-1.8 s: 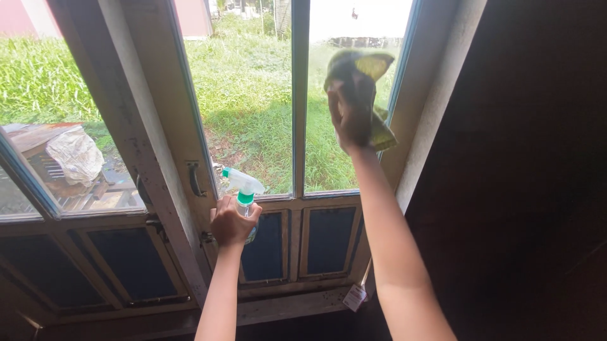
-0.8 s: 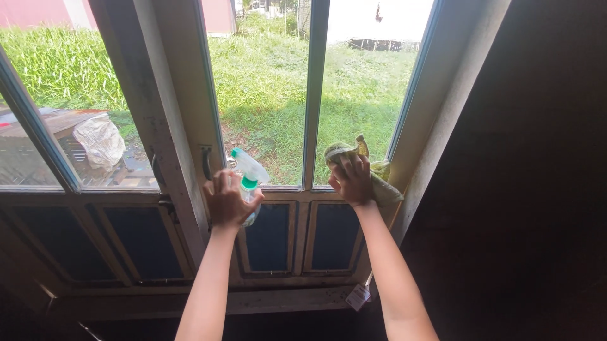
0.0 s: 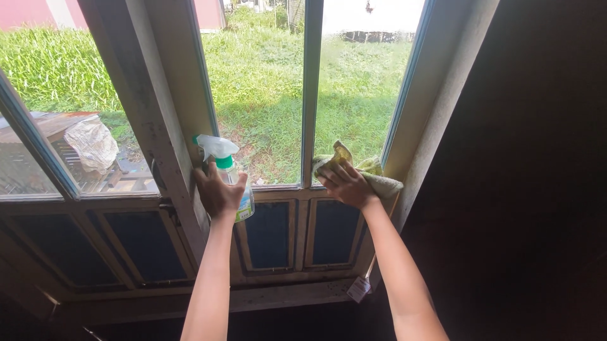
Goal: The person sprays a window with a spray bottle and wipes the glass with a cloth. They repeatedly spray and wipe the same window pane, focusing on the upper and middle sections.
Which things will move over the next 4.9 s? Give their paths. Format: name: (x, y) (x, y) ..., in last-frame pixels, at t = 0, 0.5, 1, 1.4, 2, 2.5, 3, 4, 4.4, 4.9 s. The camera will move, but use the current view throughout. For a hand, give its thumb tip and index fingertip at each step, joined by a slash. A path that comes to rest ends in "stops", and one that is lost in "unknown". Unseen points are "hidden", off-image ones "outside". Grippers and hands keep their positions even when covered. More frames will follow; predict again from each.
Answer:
clear spray bottle with white and green nozzle: (230, 177) (231, 180) (235, 182) (235, 181) (235, 180) (234, 183) (274, 188) (283, 187) stops
yellow-green cloth: (351, 173) (358, 125) (362, 88) (353, 149) (349, 178) (350, 177) (353, 162) (360, 163) (360, 162) (367, 104)
left hand: (241, 176)/(218, 168) (241, 181)/(220, 172) (244, 183)/(224, 174) (245, 182)/(225, 173) (244, 181)/(225, 172) (242, 182)/(223, 171) (282, 189)/(268, 172) (291, 186)/(279, 184) stops
right hand: (325, 183)/(319, 177) (331, 127)/(332, 119) (335, 87)/(341, 76) (325, 134)/(331, 138) (323, 172)/(328, 173) (319, 176)/(325, 175) (324, 165)/(326, 162) (331, 167)/(334, 159) (334, 180)/(329, 169) (335, 116)/(333, 102)

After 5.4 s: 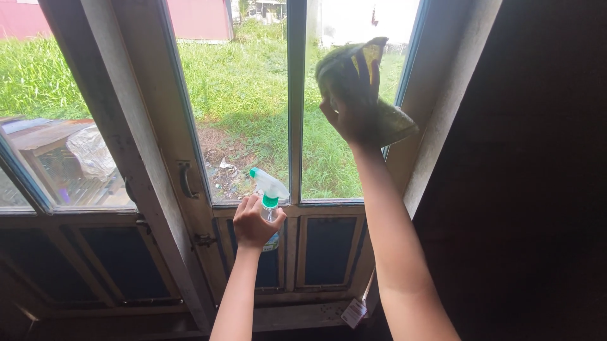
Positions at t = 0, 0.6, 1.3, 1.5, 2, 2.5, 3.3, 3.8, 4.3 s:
yellow-green cloth: (360, 91) (348, 156) (373, 127) (387, 86) (376, 118) (354, 180) (354, 141) (359, 81) (342, 152)
right hand: (330, 94)/(325, 76) (313, 155)/(316, 150) (334, 145)/(323, 130) (380, 109)/(355, 52) (340, 114)/(350, 93) (321, 181)/(327, 166) (322, 130)/(325, 122) (333, 75)/(333, 53) (311, 144)/(319, 139)

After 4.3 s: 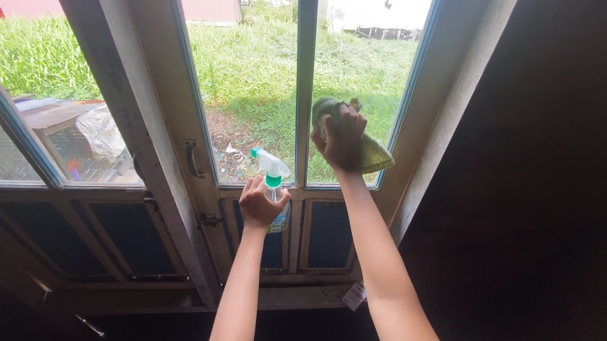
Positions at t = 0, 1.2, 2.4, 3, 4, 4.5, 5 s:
yellow-green cloth: (349, 134) (370, 90) (380, 93) (373, 157) (360, 80) (383, 31) (383, 32)
left hand: (284, 191)/(271, 190) (284, 192)/(268, 182) (282, 193)/(270, 192) (282, 195)/(270, 193) (289, 187)/(273, 185) (286, 185)/(273, 177) (286, 189)/(273, 182)
right hand: (318, 125)/(327, 120) (338, 93)/(336, 69) (348, 86)/(365, 64) (340, 153)/(343, 143) (326, 99)/(324, 85) (352, 27)/(354, 6) (361, 22)/(350, 7)

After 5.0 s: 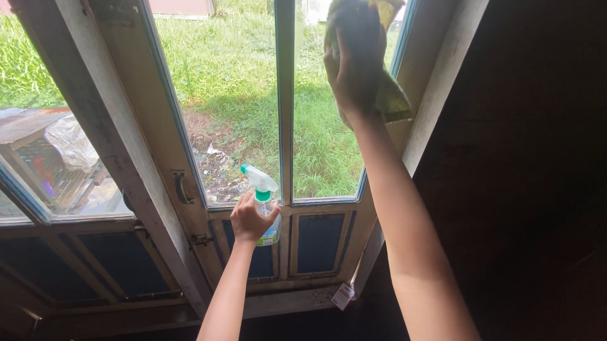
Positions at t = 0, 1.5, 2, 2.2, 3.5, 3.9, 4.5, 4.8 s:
clear spray bottle with white and green nozzle: (264, 206) (258, 213) (249, 210) (247, 210) (238, 215) (228, 208) (227, 211) (231, 212)
yellow-green cloth: (366, 55) (357, 130) (325, 90) (299, 70) (300, 124) (267, 65) (269, 108) (278, 142)
left hand: (275, 204)/(262, 198) (271, 210)/(257, 214) (263, 208)/(253, 211) (261, 207)/(251, 209) (252, 212)/(238, 208) (240, 207)/(223, 201) (239, 209)/(224, 204) (243, 211)/(227, 210)
right hand: (344, 45)/(333, 31) (320, 132)/(320, 121) (284, 74)/(283, 63) (252, 54)/(253, 15) (270, 111)/(259, 103) (244, 60)/(216, 13) (245, 113)/(234, 88) (252, 140)/(242, 131)

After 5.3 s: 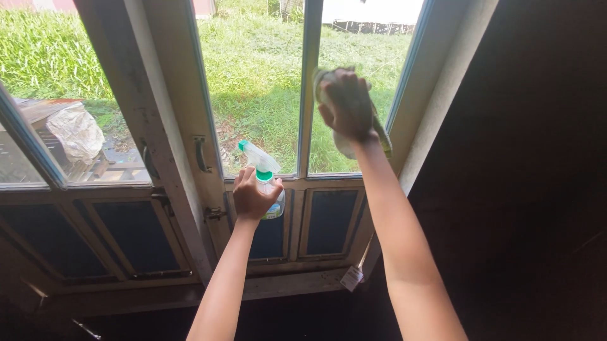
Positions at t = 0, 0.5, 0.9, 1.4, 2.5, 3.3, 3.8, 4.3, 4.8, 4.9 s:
clear spray bottle with white and green nozzle: (266, 184) (275, 185) (273, 192) (272, 194) (288, 214) (290, 209) (288, 204) (292, 193) (290, 187) (291, 187)
yellow-green cloth: (350, 108) (359, 105) (355, 143) (345, 162) (315, 219) (322, 212) (327, 201) (366, 151) (355, 153) (355, 156)
left hand: (277, 181)/(264, 180) (288, 183)/(272, 178) (285, 190)/(270, 187) (284, 193)/(271, 191) (301, 214)/(286, 208) (304, 209)/(287, 200) (304, 200)/(283, 193) (303, 193)/(285, 172) (299, 188)/(285, 171) (299, 186)/(286, 171)
right hand: (319, 99)/(322, 90) (337, 113)/(334, 93) (328, 144)/(327, 135) (331, 137)/(335, 134) (316, 187)/(317, 196) (323, 199)/(318, 200) (327, 191)/(327, 186) (355, 156)/(373, 139) (329, 170)/(334, 152) (330, 169)/(331, 160)

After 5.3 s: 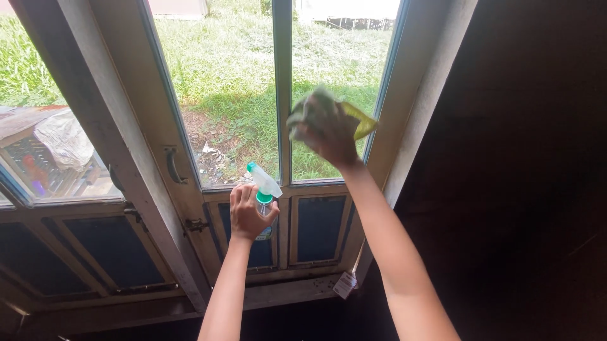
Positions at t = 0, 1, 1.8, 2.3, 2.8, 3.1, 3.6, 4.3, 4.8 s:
yellow-green cloth: (326, 118) (331, 136) (337, 76) (361, 41) (346, 149) (337, 177) (342, 107) (350, 19) (335, 83)
right hand: (292, 125)/(292, 117) (300, 150)/(309, 139) (302, 82)/(306, 66) (325, 50)/(328, 30) (318, 160)/(326, 144) (308, 192)/(319, 174) (308, 123)/(313, 100) (302, 24)/outside (299, 91)/(304, 76)

